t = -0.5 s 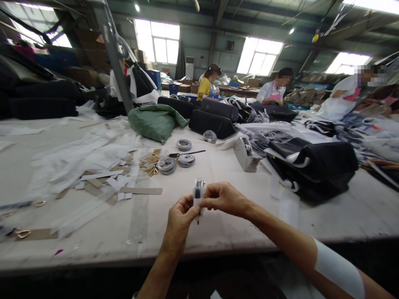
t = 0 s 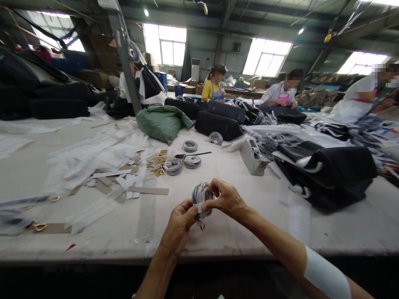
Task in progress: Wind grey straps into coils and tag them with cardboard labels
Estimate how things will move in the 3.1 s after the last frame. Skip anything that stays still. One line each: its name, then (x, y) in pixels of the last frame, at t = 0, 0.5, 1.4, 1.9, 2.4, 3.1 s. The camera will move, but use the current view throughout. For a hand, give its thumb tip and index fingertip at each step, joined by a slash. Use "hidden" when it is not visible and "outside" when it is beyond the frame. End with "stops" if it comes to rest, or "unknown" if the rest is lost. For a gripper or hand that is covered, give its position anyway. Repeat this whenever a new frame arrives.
coiled grey strap with gold clasp: (202, 199) (185, 200) (130, 207) (126, 212) (165, 178) (191, 159)
left hand: (200, 206)/(203, 202) (178, 197)/(183, 198) (141, 220)/(120, 196) (54, 289)/(65, 267) outside (3, 245)/(22, 230)
right hand: (202, 205)/(212, 194) (188, 194)/(176, 177) (183, 191)/(182, 188) (141, 216)/(133, 212) (167, 189)/(167, 177) (185, 173)/(183, 166)

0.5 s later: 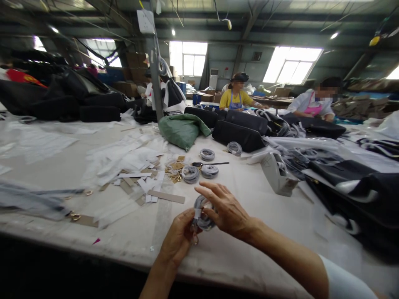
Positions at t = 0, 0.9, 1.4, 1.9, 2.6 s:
coiled grey strap with gold clasp: (203, 213) (150, 211) (145, 216) (183, 185) (207, 168)
left hand: (195, 208)/(200, 210) (158, 226)/(142, 199) (81, 281)/(90, 260) outside/(90, 298) (48, 228)/(62, 217)
right hand: (207, 207)/(196, 187) (200, 201)/(198, 197) (158, 222)/(150, 216) (184, 197)/(184, 185) (201, 181)/(199, 173)

